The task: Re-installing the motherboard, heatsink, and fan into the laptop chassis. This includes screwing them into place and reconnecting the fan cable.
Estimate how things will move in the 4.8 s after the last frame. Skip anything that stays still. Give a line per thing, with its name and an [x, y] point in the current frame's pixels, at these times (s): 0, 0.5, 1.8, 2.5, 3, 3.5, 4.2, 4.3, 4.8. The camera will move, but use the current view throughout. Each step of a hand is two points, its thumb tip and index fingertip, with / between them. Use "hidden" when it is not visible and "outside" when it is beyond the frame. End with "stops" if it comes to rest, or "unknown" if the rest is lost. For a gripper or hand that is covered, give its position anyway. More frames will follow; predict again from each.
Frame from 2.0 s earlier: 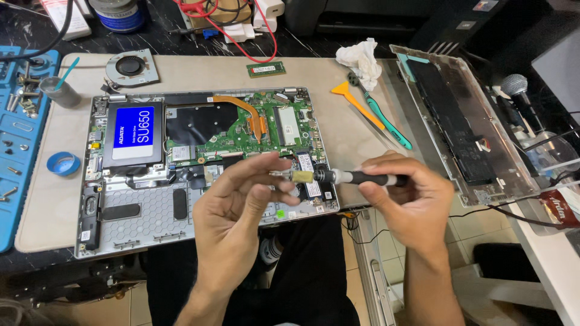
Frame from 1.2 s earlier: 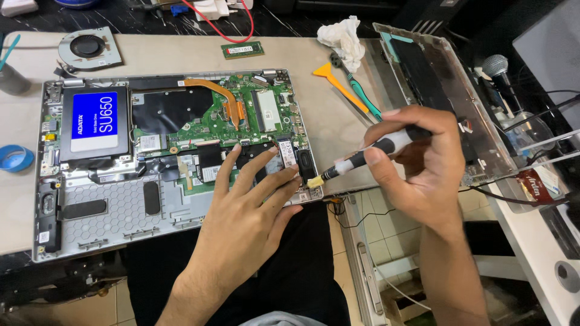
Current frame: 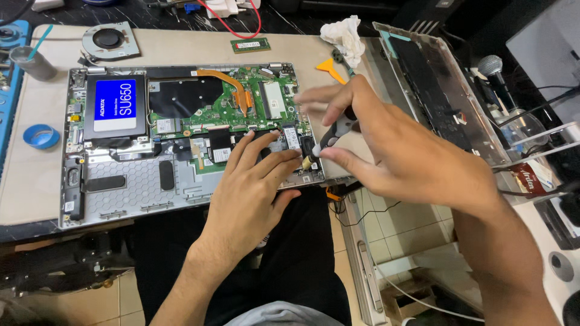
black and grey precision screwdriver: [332, 137] [338, 140] [331, 147] [331, 148] [330, 147] [360, 123] [342, 119] [339, 121] [333, 117]
left hand: [297, 191]/[300, 160] [297, 191]/[300, 161] [296, 189]/[297, 162] [296, 190]/[297, 163] [296, 190]/[300, 162] [302, 195]/[297, 160] [236, 122]/[229, 84] [238, 123]/[232, 88] [151, 100]/[141, 76]
right hand: [325, 153]/[331, 126] [307, 154]/[332, 124] [293, 164]/[333, 136] [317, 163]/[325, 152] [311, 163]/[325, 144] [339, 132]/[371, 102] [338, 121]/[337, 121] [333, 124]/[335, 123] [215, 91]/[227, 70]

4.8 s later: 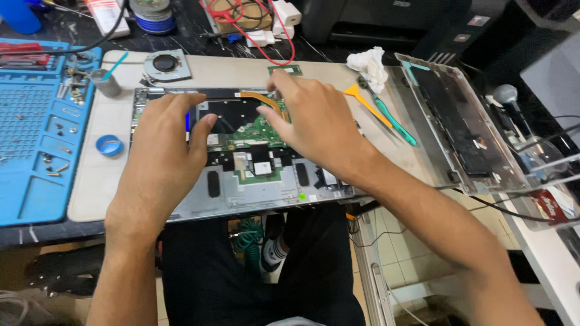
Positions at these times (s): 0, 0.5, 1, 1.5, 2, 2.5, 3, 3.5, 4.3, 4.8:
silver laptop cooling fan: [166, 64] [169, 63] [166, 63] [169, 67] [168, 67] [192, 36] [212, 107] [220, 139] [229, 90] [222, 91]
left hand: [210, 117]/[203, 97] [124, 116]/[137, 103] [123, 121]/[133, 107] [130, 130]/[141, 114] [143, 130]/[152, 114] [140, 134]/[150, 115] [182, 140]/[175, 96] [196, 146]/[203, 118] [220, 126]/[201, 66] [211, 121]/[181, 70]
right hand: [261, 111]/[273, 93] [153, 76]/[180, 45] [145, 86]/[173, 44] [171, 73]/[173, 31] [141, 74]/[170, 37] [176, 44]/[197, 11] [211, 143]/[205, 61] [238, 128]/[234, 81] [242, 106]/[247, 96] [240, 102]/[234, 76]

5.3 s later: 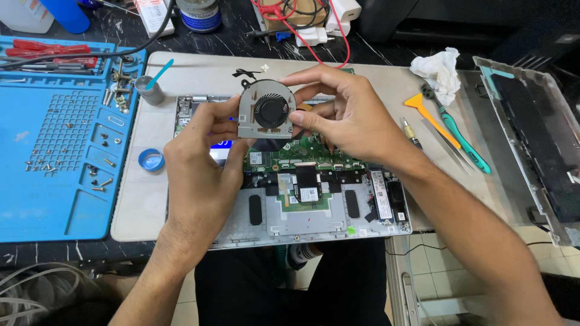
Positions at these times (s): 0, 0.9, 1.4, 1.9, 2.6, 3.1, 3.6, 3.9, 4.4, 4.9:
silver laptop cooling fan: [268, 110] [267, 124] stops
left hand: [244, 141]/[240, 104] [241, 148]/[242, 125] [243, 148]/[243, 128] [233, 146]/[241, 147] [234, 150]/[239, 142] [233, 149]/[236, 137] [226, 149]/[237, 138] [227, 150]/[238, 140] [228, 149]/[238, 141] [231, 152]/[241, 140]
right hand: [291, 118]/[282, 83] [282, 120]/[276, 107] [282, 123]/[277, 111] [280, 125]/[275, 112] [280, 128]/[275, 115] [281, 128]/[279, 114] [284, 146]/[281, 116] [287, 151]/[280, 115] [287, 151]/[279, 115] [284, 148]/[274, 112]

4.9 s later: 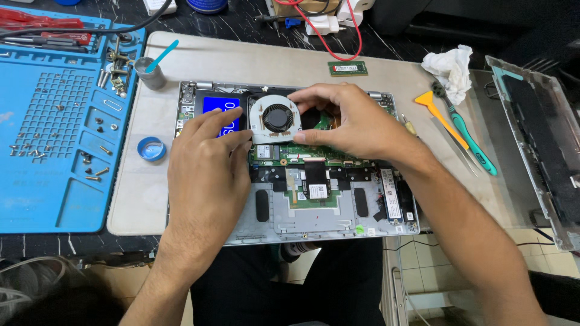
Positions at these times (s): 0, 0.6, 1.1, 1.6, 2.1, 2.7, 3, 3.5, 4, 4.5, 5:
silver laptop cooling fan: [275, 120] [296, 106] [296, 107] [288, 116] [277, 119] stops
left hand: [239, 144]/[250, 131] [257, 112]/[237, 93] [282, 121]/[271, 94] [275, 143]/[277, 80] [272, 143]/[274, 100] [266, 147]/[272, 112] [265, 146]/[271, 111] [265, 139]/[264, 89] [265, 136]/[274, 119] stops
right hand: [294, 141]/[285, 103] [314, 87]/[314, 66] [319, 80]/[303, 74] [304, 108]/[304, 92] [306, 105]/[295, 98] [297, 122]/[291, 100] [296, 124]/[291, 104] [296, 135]/[289, 105] [300, 128]/[288, 110] [287, 159]/[283, 147] [285, 147]/[286, 140]

